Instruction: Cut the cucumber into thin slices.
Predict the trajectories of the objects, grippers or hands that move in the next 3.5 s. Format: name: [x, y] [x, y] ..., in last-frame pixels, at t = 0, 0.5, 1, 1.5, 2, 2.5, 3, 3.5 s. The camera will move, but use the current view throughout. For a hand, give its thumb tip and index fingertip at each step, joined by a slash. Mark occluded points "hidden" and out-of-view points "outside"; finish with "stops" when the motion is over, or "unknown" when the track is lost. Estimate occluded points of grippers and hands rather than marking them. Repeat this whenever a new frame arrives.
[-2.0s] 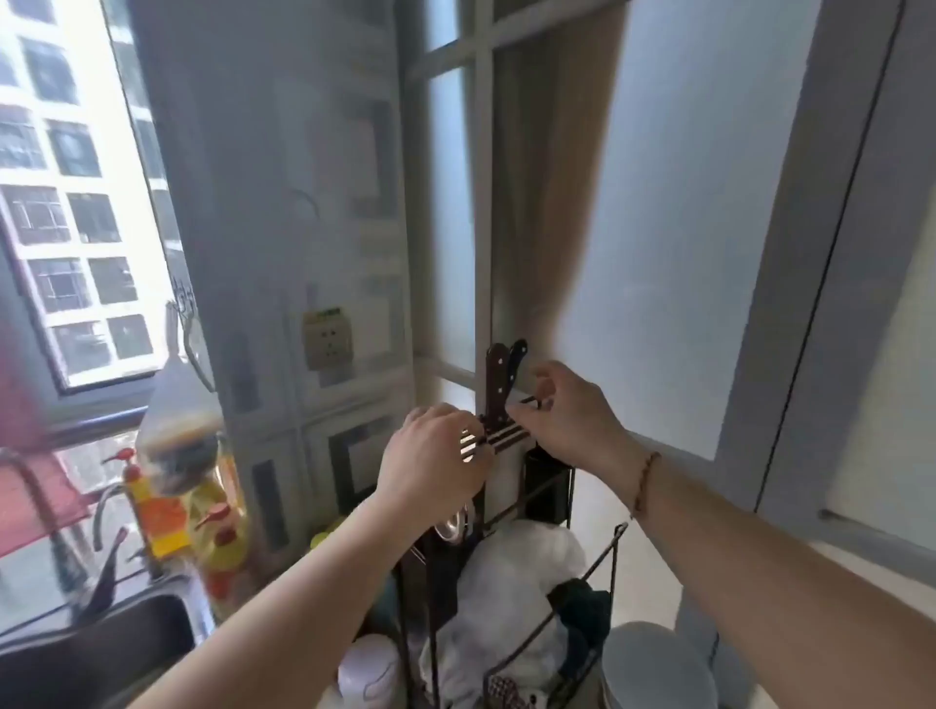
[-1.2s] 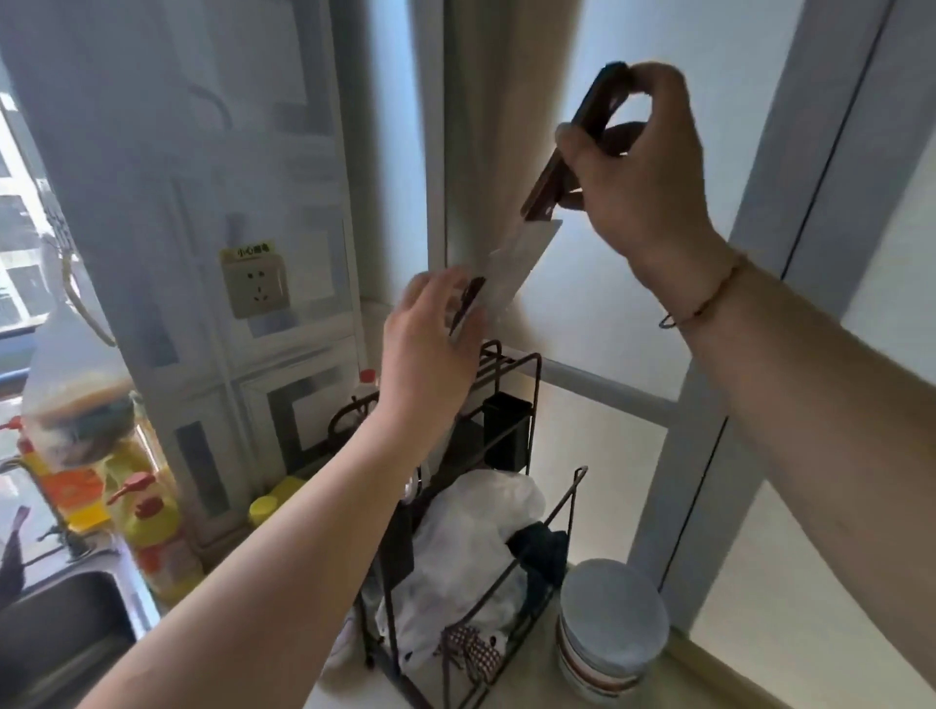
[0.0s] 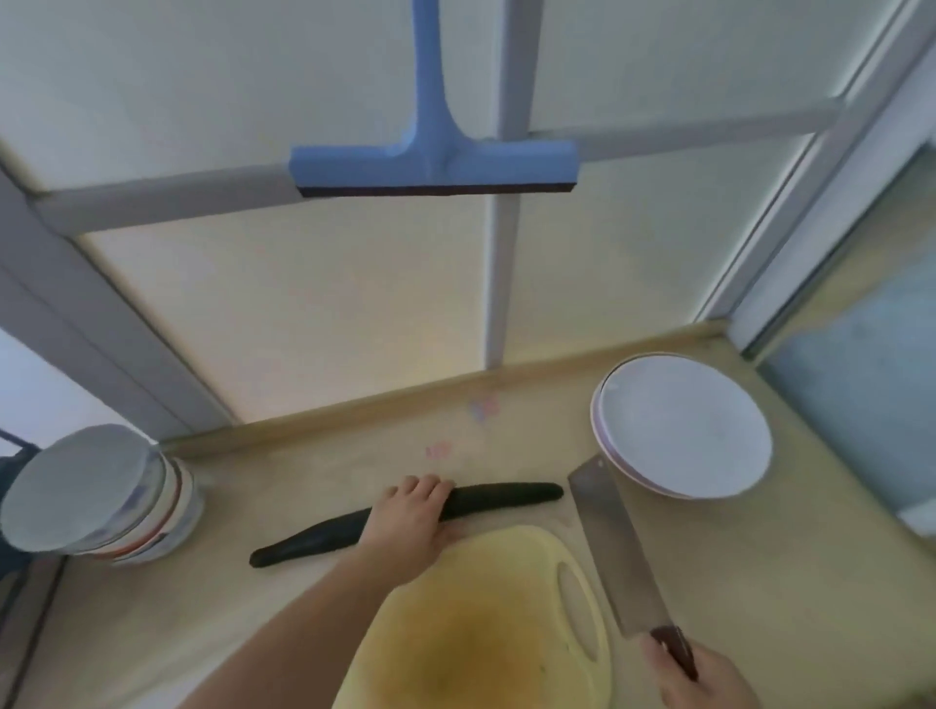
cleaver with brown wooden handle: [624, 563] [627, 554] [573, 591] [524, 637] [517, 658] [512, 643] [513, 636] [505, 640]
long dark green cucumber: [407, 516] [381, 616] outside outside outside outside stops
left hand: [463, 513]/[459, 475] [440, 599]/[437, 559] [440, 706]/[417, 660] [454, 676]/[503, 608] [460, 708]/[494, 630] [462, 680]/[495, 618] [452, 684]/[485, 631] [458, 690]/[485, 639]
right hand: [527, 562]/[566, 602] [645, 626]/[672, 691] [617, 651]/outside [554, 684]/outside [539, 705]/outside [526, 700]/outside [544, 689]/outside outside

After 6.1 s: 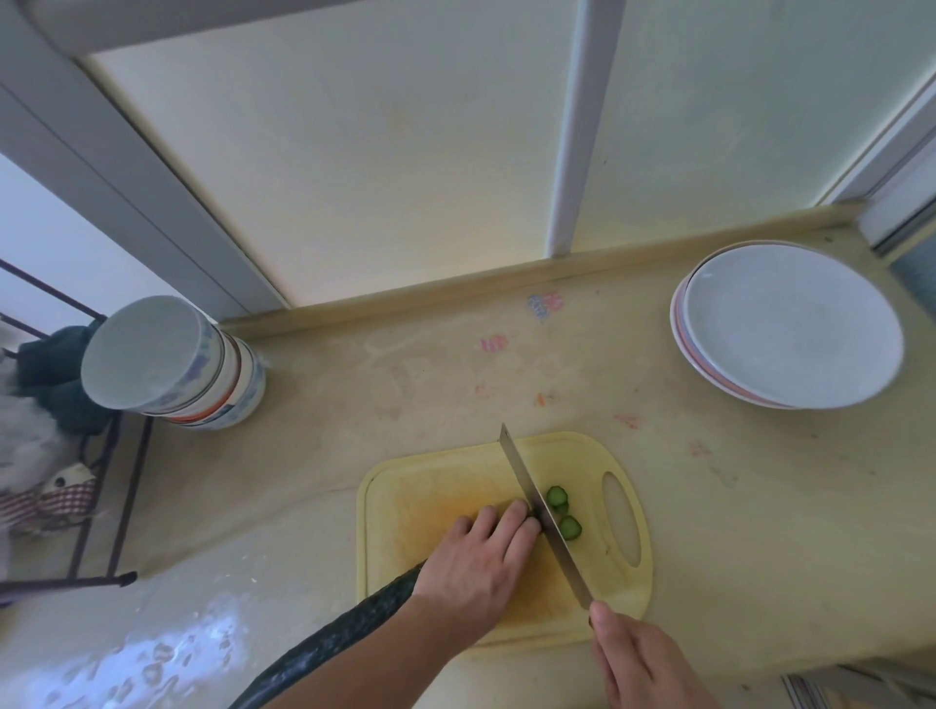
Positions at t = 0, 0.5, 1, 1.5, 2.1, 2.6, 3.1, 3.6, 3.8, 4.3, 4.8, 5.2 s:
cleaver with brown wooden handle: hidden [552, 525] [546, 528] [546, 525] [543, 537] [546, 528] [543, 537] [538, 529] [541, 531] [539, 537] [535, 531] [532, 533]
long dark green cucumber: [380, 605] [379, 608] [379, 606] [375, 612] [375, 610] [370, 612] [364, 615] stops

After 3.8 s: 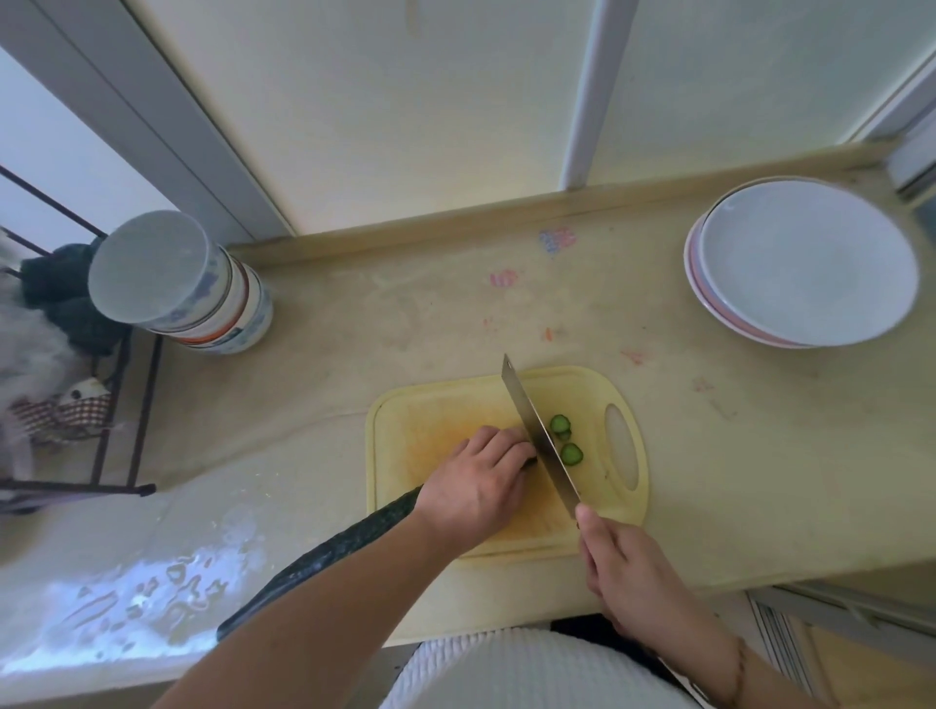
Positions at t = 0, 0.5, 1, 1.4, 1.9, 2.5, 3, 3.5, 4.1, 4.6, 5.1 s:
cleaver with brown wooden handle: [547, 450] [545, 456] [541, 450] [538, 452] [537, 448] [587, 478] [591, 503] [602, 499] [637, 479] [671, 479] [584, 465]
long dark green cucumber: [374, 525] [374, 524] [374, 526] [373, 527] [370, 529] [421, 507] [460, 489] [460, 489] [460, 489] [460, 489] [382, 538]
bunch of thin cucumber slices: [566, 440] [566, 440] [566, 440] [566, 440] [543, 448] [575, 455] [579, 414] [558, 421] [559, 424] [560, 425] [559, 414]
left hand: [522, 466]/[530, 449] [520, 465]/[526, 450] [520, 465]/[525, 451] [520, 465]/[523, 451] [517, 471]/[503, 453] [591, 478]/[595, 463] [579, 433]/[581, 426] [472, 411]/[484, 397] [538, 443]/[568, 417] [541, 420]/[558, 389] [480, 502]/[471, 458]
right hand: [579, 504]/[598, 568] [580, 512]/[600, 581] [579, 507]/[599, 572] [572, 508]/[594, 575] [587, 515]/[614, 549] [599, 511]/[628, 524] [658, 546]/[692, 581] [645, 555]/[679, 598] [711, 528]/[716, 600] [743, 550]/[742, 614] [637, 492]/[668, 540]

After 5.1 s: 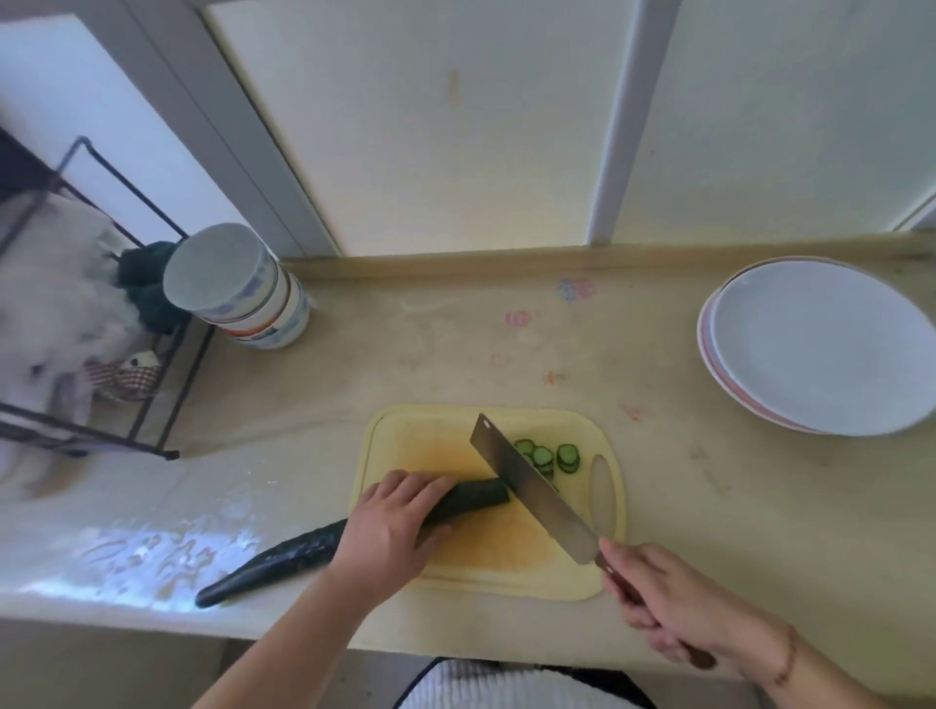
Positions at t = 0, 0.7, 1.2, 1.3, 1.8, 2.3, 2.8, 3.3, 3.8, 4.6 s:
cleaver with brown wooden handle: [550, 506] [502, 483] [497, 491] [496, 494] [501, 486] [500, 489] [492, 483] [486, 483] [489, 477] [483, 475]
left hand: [449, 525]/[451, 482] [455, 530]/[491, 481] [465, 515]/[488, 483] [463, 512]/[488, 483] [465, 507]/[487, 481] [467, 506]/[486, 483] [467, 506]/[486, 482] [465, 505]/[484, 488] stops
right hand: [595, 542]/[622, 599] [527, 539]/[550, 596] [523, 551]/[545, 615] [522, 556]/[543, 620] [526, 536]/[542, 602] [523, 549]/[538, 616] [515, 535]/[530, 599] [511, 543]/[526, 605] [512, 531]/[526, 595] [504, 527]/[520, 590]

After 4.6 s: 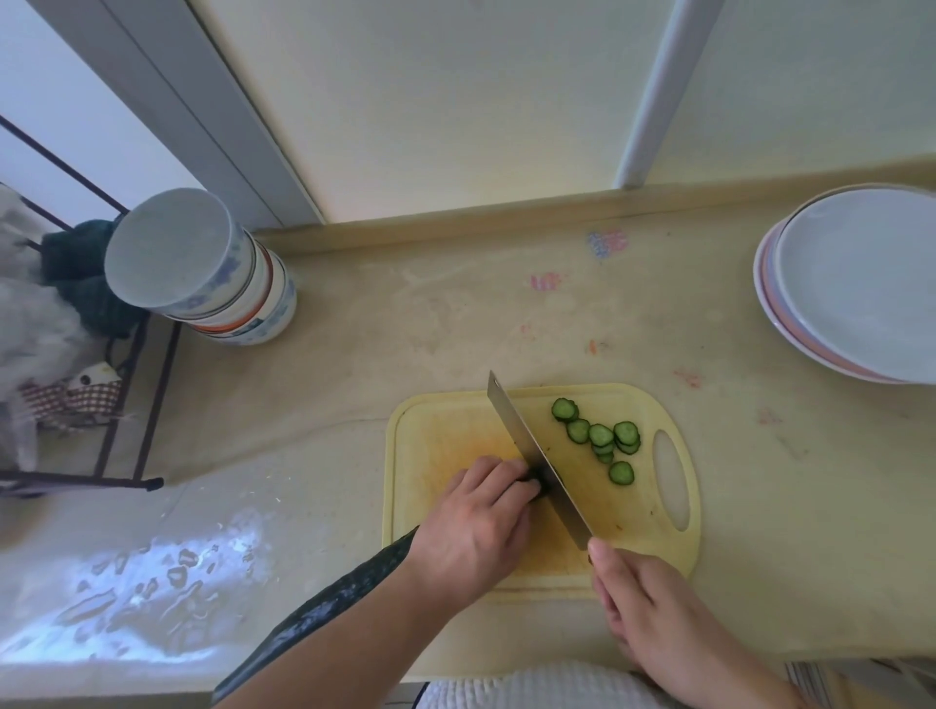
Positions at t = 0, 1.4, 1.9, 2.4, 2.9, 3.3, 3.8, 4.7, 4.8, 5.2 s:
cleaver with brown wooden handle: [550, 475] [544, 478] [537, 469] [540, 477] [536, 467] [530, 475] [539, 475] [533, 470] [532, 473] [534, 479]
right hand: [592, 539]/[614, 606] [590, 549]/[613, 619] [582, 529]/[606, 597] [589, 553]/[614, 618] [576, 533]/[602, 596] [577, 550]/[605, 615] [582, 545]/[606, 616] [580, 540]/[609, 608] [579, 543]/[606, 608] [582, 552]/[608, 616]

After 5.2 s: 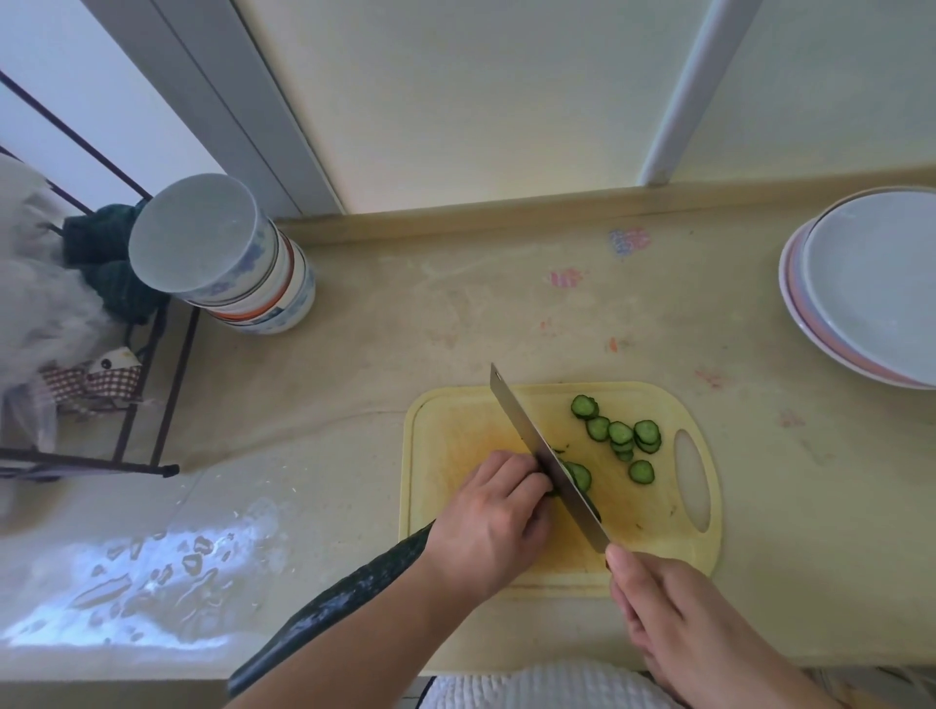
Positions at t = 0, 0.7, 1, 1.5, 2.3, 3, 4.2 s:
cleaver with brown wooden handle: [559, 475] [553, 468] [550, 466] [581, 456] [655, 497] [692, 555] [654, 495]
long dark green cucumber: [390, 561] [389, 562] [390, 562] [409, 560] [409, 560] [409, 560] [455, 543]
bunch of thin cucumber slices: [620, 434] [620, 434] [620, 434] [595, 455] [633, 475] [642, 435] [636, 422]
left hand: [540, 491]/[545, 488] [538, 492]/[541, 492] [540, 490]/[541, 489] [583, 550]/[589, 529] [646, 513]/[650, 479] [636, 436]/[644, 415] [555, 510]/[566, 465]
right hand: [609, 549]/[633, 615] [599, 539]/[628, 607] [592, 530]/[618, 595] [648, 539]/[668, 552] [680, 543]/[716, 572] [866, 707]/[814, 637] [725, 546]/[737, 613]

